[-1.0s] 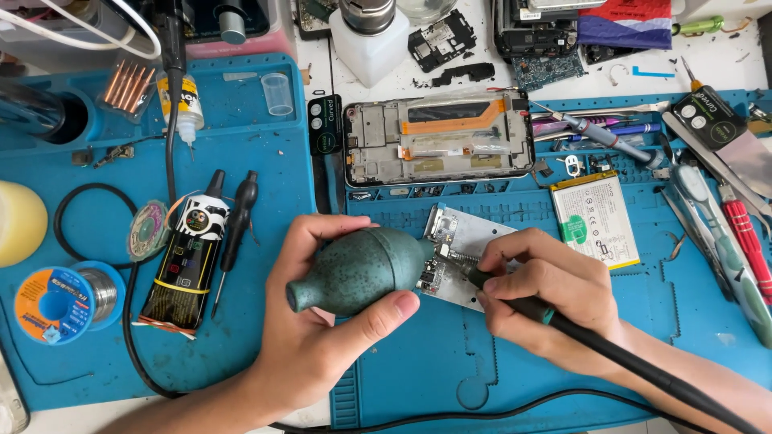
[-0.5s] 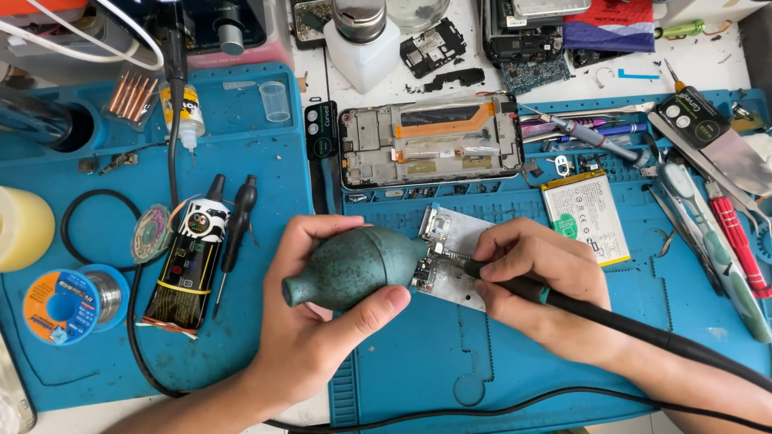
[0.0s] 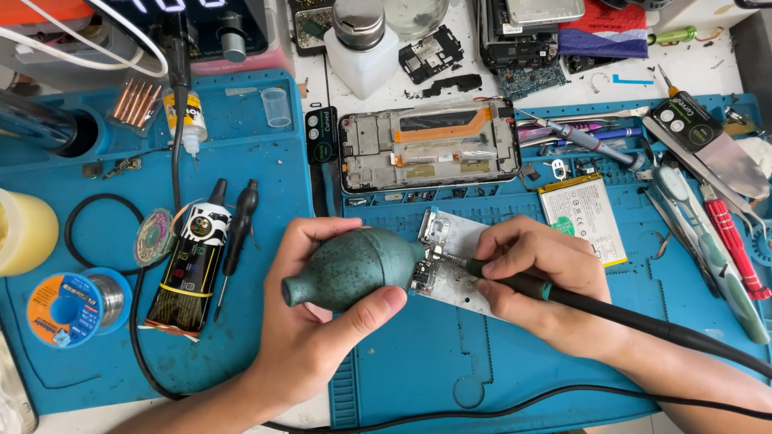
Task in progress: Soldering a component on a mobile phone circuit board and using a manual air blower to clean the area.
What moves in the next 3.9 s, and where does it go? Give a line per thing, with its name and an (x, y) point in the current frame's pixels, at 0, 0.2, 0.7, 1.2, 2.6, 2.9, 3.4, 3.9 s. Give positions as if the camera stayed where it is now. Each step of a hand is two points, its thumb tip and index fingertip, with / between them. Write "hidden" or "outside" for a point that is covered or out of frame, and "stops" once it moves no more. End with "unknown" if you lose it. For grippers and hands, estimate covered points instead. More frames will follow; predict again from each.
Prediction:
green rubber air blower: (355, 269) (354, 269) (355, 269) (356, 270) (357, 286) stops
black soldering iron: (579, 304) (575, 304) (577, 302) (576, 301) (578, 301) (578, 299) (578, 301) (610, 272)
left hand: (396, 294)/(362, 234) (396, 294)/(362, 234) (398, 296)/(363, 234) (398, 296)/(363, 234) (400, 307)/(363, 249) stops
right hand: (480, 284)/(497, 284) (480, 284)/(493, 284) (480, 283)/(494, 282) (480, 284)/(494, 283) (481, 286)/(497, 284) (483, 281)/(498, 282) (482, 284)/(499, 284) (508, 264)/(526, 247)

